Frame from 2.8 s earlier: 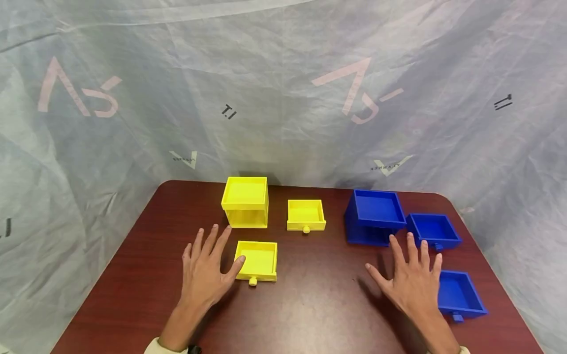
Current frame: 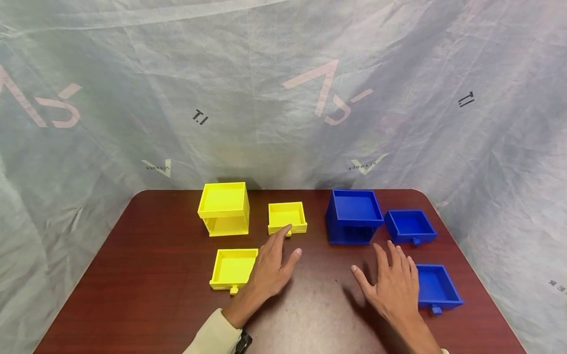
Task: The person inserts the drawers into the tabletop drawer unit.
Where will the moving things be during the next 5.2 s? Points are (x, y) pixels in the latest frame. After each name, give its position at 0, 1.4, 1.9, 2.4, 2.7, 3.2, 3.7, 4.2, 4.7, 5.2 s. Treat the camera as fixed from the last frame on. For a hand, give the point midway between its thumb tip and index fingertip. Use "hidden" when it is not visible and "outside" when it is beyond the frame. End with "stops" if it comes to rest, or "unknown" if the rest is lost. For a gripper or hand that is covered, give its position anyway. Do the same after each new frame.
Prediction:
left hand: (296, 238) (322, 223) (329, 221) (334, 218) (338, 212) (343, 206) stops

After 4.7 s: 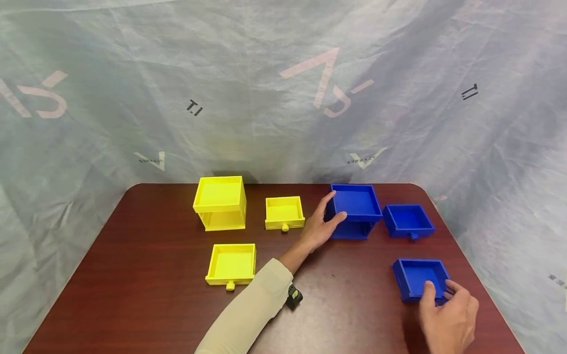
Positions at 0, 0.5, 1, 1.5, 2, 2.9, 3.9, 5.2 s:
blue plastic drawer with knob: (423, 280) (423, 280) (423, 280) (424, 280) (422, 278) (417, 278) (394, 267) (376, 261)
right hand: (445, 286) (455, 304) (449, 308) (441, 305) (433, 302) (424, 297) (400, 289) (386, 282)

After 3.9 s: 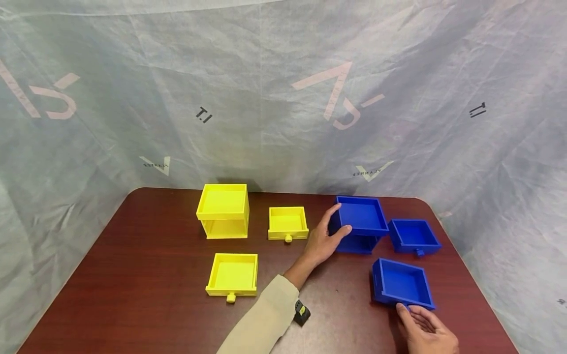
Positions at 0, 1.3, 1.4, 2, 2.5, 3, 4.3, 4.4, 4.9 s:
blue plastic drawer with knob: (403, 283) (386, 277) (384, 274) (374, 271) (368, 267) (363, 262) (359, 257) stops
right hand: (407, 305) (391, 298) (389, 297) (379, 292) (372, 289) (367, 284) (364, 279) stops

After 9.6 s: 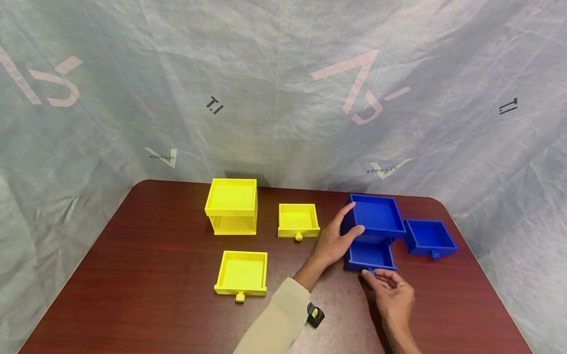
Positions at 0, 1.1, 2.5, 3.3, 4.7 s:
blue plastic drawer with knob: (370, 253) (369, 247) (370, 244) (369, 241) (370, 239)
right hand: (370, 272) (370, 263) (369, 259) (369, 257) (369, 252)

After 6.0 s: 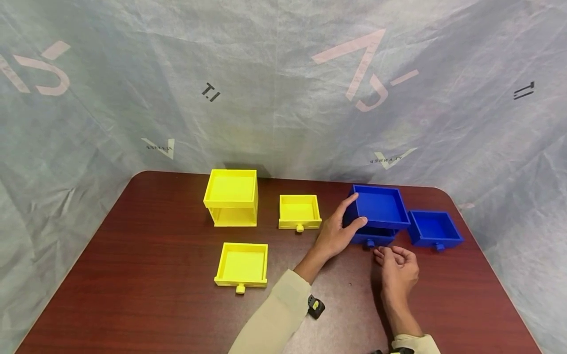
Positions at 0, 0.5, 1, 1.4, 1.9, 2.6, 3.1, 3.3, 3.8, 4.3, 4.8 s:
right hand: (390, 248) (399, 247) (419, 248) (434, 252) (451, 260) (455, 266) (454, 262) (453, 261) (450, 256) (449, 255) (444, 250)

